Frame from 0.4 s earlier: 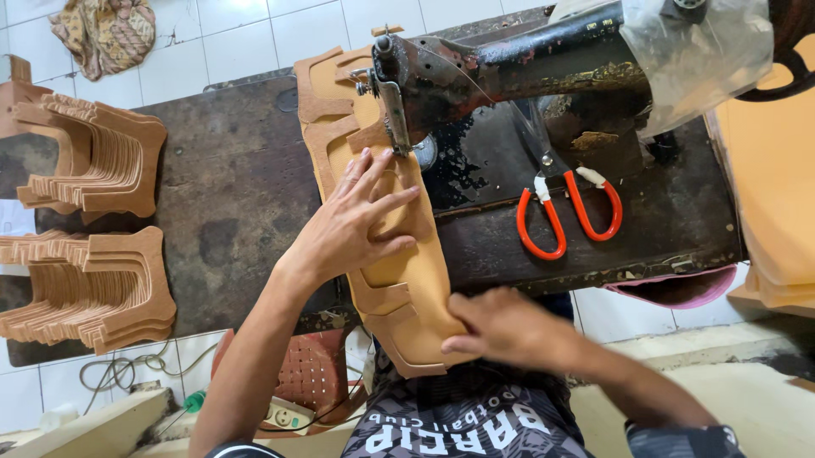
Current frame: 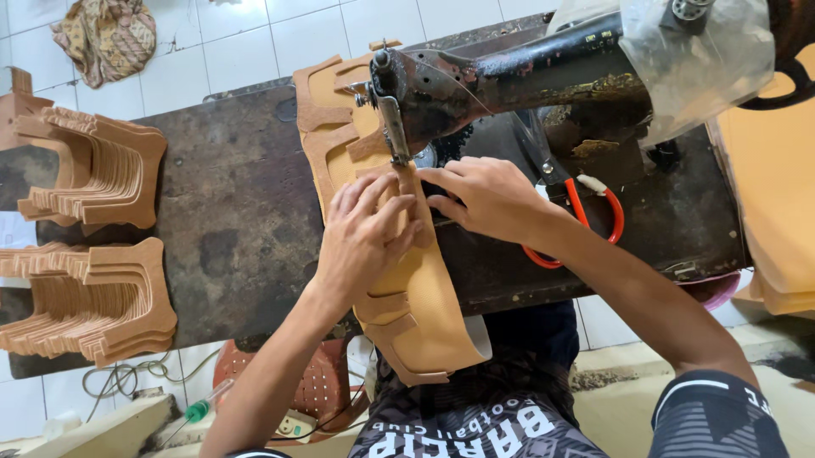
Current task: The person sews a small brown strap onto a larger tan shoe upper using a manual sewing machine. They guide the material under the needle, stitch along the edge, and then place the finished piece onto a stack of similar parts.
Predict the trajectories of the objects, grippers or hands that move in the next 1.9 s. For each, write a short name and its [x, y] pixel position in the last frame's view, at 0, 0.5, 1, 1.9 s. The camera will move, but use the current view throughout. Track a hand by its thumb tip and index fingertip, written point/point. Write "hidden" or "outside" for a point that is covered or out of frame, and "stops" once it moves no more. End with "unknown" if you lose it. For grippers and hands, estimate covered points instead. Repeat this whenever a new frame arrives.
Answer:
tan shoe upper with brown trim: [388, 229] [391, 224] [390, 212] [387, 203]
left hand: [417, 225]/[409, 198] [422, 221]/[410, 189] [413, 209]/[404, 181] [396, 184]/[389, 151]
right hand: [431, 206]/[421, 175] [434, 189]/[416, 167] stops

